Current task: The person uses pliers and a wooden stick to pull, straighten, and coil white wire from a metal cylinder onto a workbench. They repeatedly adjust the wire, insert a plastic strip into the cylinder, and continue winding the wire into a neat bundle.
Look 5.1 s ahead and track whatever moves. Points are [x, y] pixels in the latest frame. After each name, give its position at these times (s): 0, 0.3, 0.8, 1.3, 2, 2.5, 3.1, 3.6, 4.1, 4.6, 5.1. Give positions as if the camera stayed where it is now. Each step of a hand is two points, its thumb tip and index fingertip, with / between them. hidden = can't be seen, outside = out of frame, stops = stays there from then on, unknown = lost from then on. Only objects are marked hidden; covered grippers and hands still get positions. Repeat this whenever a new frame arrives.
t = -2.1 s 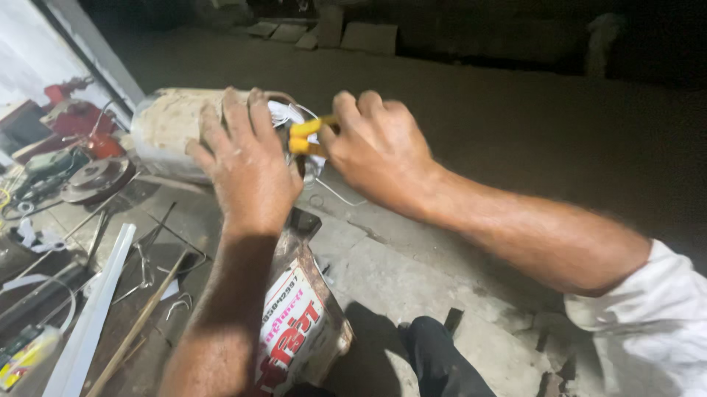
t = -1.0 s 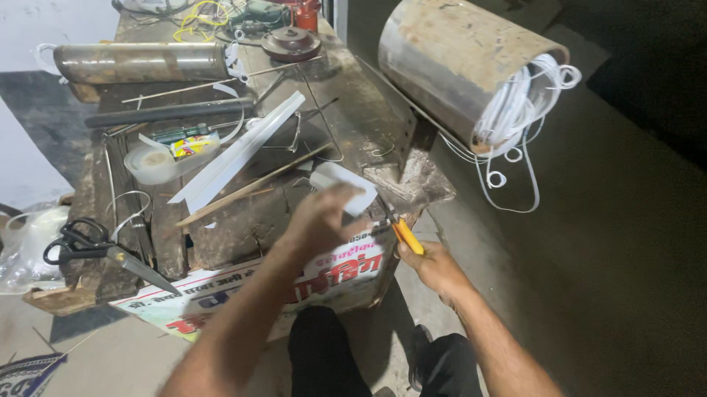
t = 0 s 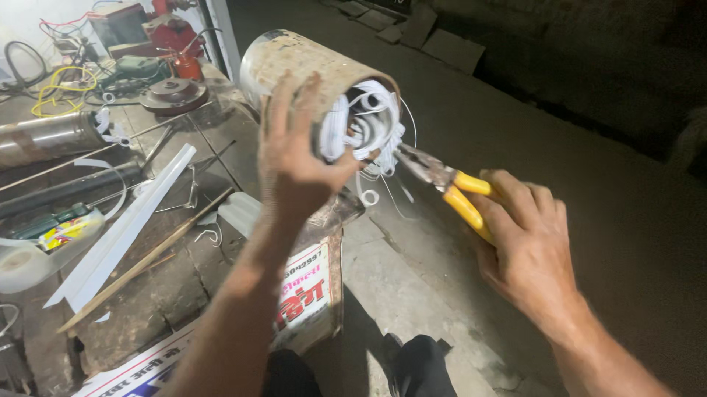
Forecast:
yellow-handled pliers: [453, 185] [394, 164] [358, 135] [345, 135] [356, 147] [362, 145] [368, 152] [371, 130] [367, 140] [400, 366] [313, 276]
wide metal cylinder with white wire windings: [320, 94] [309, 103] [316, 97] [309, 98] [314, 98] [311, 90] [318, 99] [316, 98] [316, 98] [307, 104] [322, 111]
small white plastic sheet: hidden hidden hidden hidden hidden hidden hidden hidden hidden [276, 374] [269, 191]
left hand: [345, 148]/[310, 74] [302, 166]/[266, 81] [328, 181]/[278, 88] [333, 175]/[325, 75] [344, 175]/[333, 71] [335, 152]/[327, 62] [282, 134]/[322, 71] [282, 135]/[324, 74] [286, 131]/[329, 74] [294, 144]/[292, 76] [220, 266]/[211, 246]
right hand: [475, 233]/[476, 199] [440, 192]/[439, 166] [408, 161]/[418, 132] [395, 145]/[401, 128] [408, 150]/[420, 141] [419, 155]/[427, 143] [422, 156]/[425, 136] [430, 140]/[426, 118] [426, 144]/[423, 125] [461, 355]/[444, 341] [313, 292]/[317, 302]

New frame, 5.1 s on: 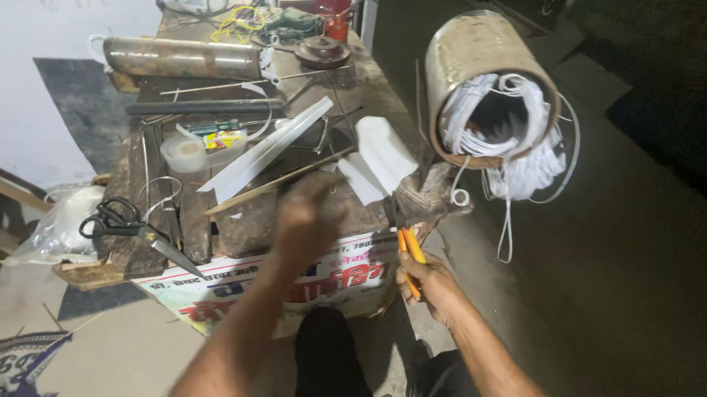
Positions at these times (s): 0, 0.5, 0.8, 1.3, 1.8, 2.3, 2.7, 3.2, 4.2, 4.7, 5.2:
yellow-handled pliers: [407, 243] [402, 236] [352, 178] [425, 181] stops
wide metal cylinder with white wire windings: [488, 88] [488, 88] [488, 88] [488, 88] [488, 88] [488, 88] [488, 88] [488, 88] [492, 65] [476, 63] [483, 65]
small white plastic sheet: [386, 152] [349, 168] [350, 161] [366, 158] [366, 158] [366, 158] [366, 158] [366, 158] [366, 158] hidden hidden
long wooden stick: [278, 181] [278, 181] [278, 181] [278, 181] [308, 159] [313, 174] stops
small flat brown wedge strip: hidden hidden hidden hidden hidden hidden [282, 152] [415, 201] [518, 114] [496, 96] [488, 101]
left hand: [347, 201]/[346, 182] [358, 206]/[361, 183] [347, 192]/[342, 175] [277, 189]/[276, 174] [259, 188]/[255, 186] [274, 159]/[281, 154] [291, 161]/[293, 162] [413, 219]/[420, 222] [485, 119]/[441, 46] [452, 98]/[442, 56] [452, 89]/[452, 47]
right hand: [404, 257]/[401, 267] [408, 267]/[413, 263] [379, 209]/[386, 185] [427, 302]/[431, 289] [435, 350]/[440, 350] [423, 357]/[426, 347] [428, 336]/[430, 327] [413, 236]/[408, 227] [541, 145]/[553, 131] [499, 136]/[514, 121] [491, 128]/[503, 113]

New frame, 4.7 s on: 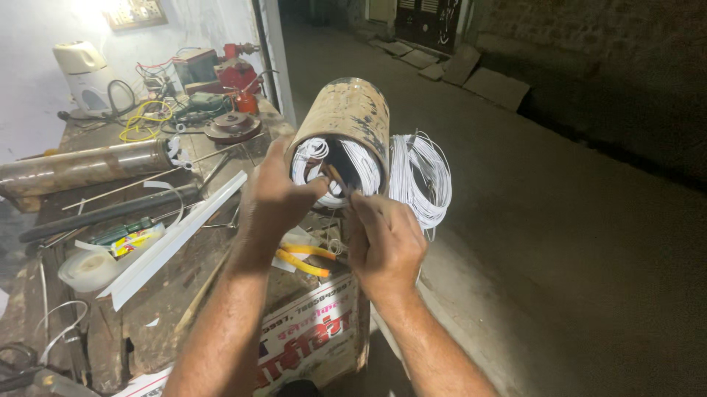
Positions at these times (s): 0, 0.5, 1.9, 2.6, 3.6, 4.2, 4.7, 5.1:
small flat brown wedge strip: [337, 180] [337, 182] [339, 196] [337, 188] [340, 183] hidden hidden hidden
left hand: [316, 180]/[299, 146] [310, 175]/[300, 140] [315, 204]/[291, 158] [314, 211]/[332, 187] [314, 229]/[308, 228] [319, 209]/[297, 132] [318, 206]/[307, 129] [316, 209]/[295, 139]
right hand: [355, 211]/[357, 199] [349, 204]/[354, 189] [342, 219]/[350, 186] [339, 221]/[355, 160] [338, 222]/[356, 162] [347, 225]/[345, 164] [347, 228]/[347, 174] [352, 236]/[366, 199]

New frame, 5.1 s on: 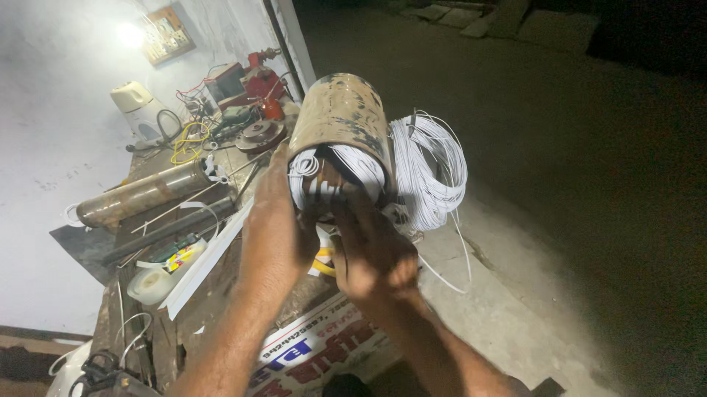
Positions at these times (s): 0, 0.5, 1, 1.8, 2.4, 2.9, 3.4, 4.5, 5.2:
wide metal cylinder with white wire windings: [340, 143] [338, 143] [353, 143] [353, 143] [353, 143] [353, 143] [359, 130] [358, 134] [364, 133]
long wooden stick: [225, 303] [225, 303] [225, 303] [252, 224] [481, 278] [410, 284] [418, 277] [369, 254] [367, 231]
left hand: [308, 209]/[275, 146] [314, 200]/[278, 153] [351, 238]/[311, 197] [233, 328]/[226, 325] [349, 396]/[361, 376] [308, 178]/[304, 142] [367, 135]/[379, 112] [319, 152]/[321, 134] [324, 153]/[322, 140]
right hand: [338, 232]/[341, 196] [339, 231]/[333, 216] [359, 223]/[358, 207] [350, 312]/[360, 298] [433, 277]/[431, 268] [430, 353]/[407, 316] [454, 359]/[436, 304] [403, 331]/[388, 307] [394, 290]/[386, 280]

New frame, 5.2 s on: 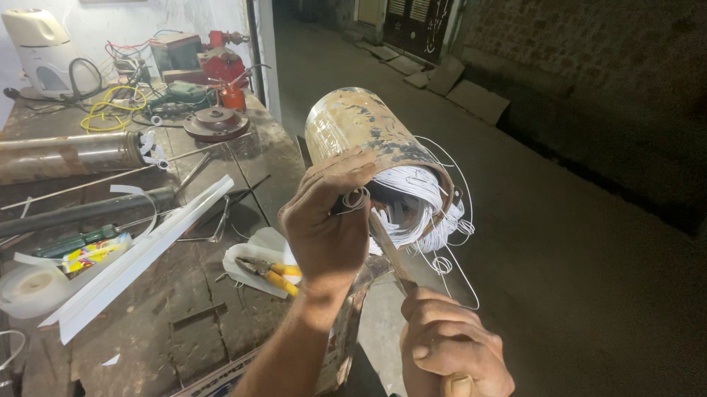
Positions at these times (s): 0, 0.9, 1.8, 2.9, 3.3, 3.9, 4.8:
long wooden stick: [411, 291] outside outside outside [280, 388] [230, 307] [194, 305]
left hand: [359, 187]/[367, 174] [356, 196]/[366, 164] [398, 231]/[346, 174] [343, 235]/[354, 167] [151, 351]/[143, 342] [119, 356]/[115, 343] [52, 352]/[66, 326]
right hand: [457, 375]/[427, 353] [435, 355]/[418, 325] outside outside [349, 365]/[345, 341] [266, 282]/[259, 251] [309, 396]/[297, 378]

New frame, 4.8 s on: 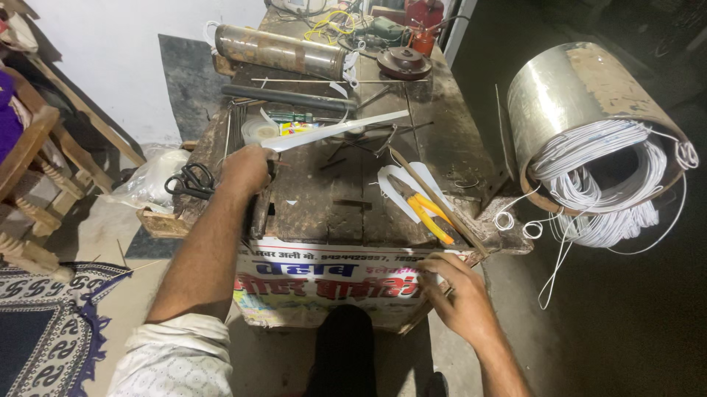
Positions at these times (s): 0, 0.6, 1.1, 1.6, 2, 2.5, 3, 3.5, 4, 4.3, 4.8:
wide metal cylinder with white wire windings: [592, 127] [592, 127] [592, 127] [592, 127] [592, 127] [587, 112] [590, 111] [579, 116] stops
long wooden stick: [437, 201] [437, 201] [437, 201] [437, 201] [437, 201] [437, 201] [437, 201] [437, 201] [428, 196] [431, 218] [666, 331]
small flat brown wedge strip: hidden [337, 192] [468, 253] [600, 175] [595, 175] [606, 176] [595, 173] hidden hidden hidden hidden
left hand: [262, 171]/[273, 159] [345, 194]/[349, 191] [465, 263]/[471, 261] [529, 211]/[534, 186] [535, 196]/[530, 180] [602, 158]/[621, 68] [579, 152]/[631, 78] [524, 166]/[532, 105] [403, 246]/[404, 240] [445, 246]/[443, 243] [570, 284]/[575, 228]
right hand: [424, 284]/[421, 265] [413, 276]/[417, 262] [489, 279]/[490, 263] [619, 230]/[619, 199] [623, 220]/[609, 184] [618, 207]/[604, 178] [603, 205]/[602, 189] [613, 212]/[616, 187] [459, 244]/[461, 233] [437, 309]/[434, 299] outside

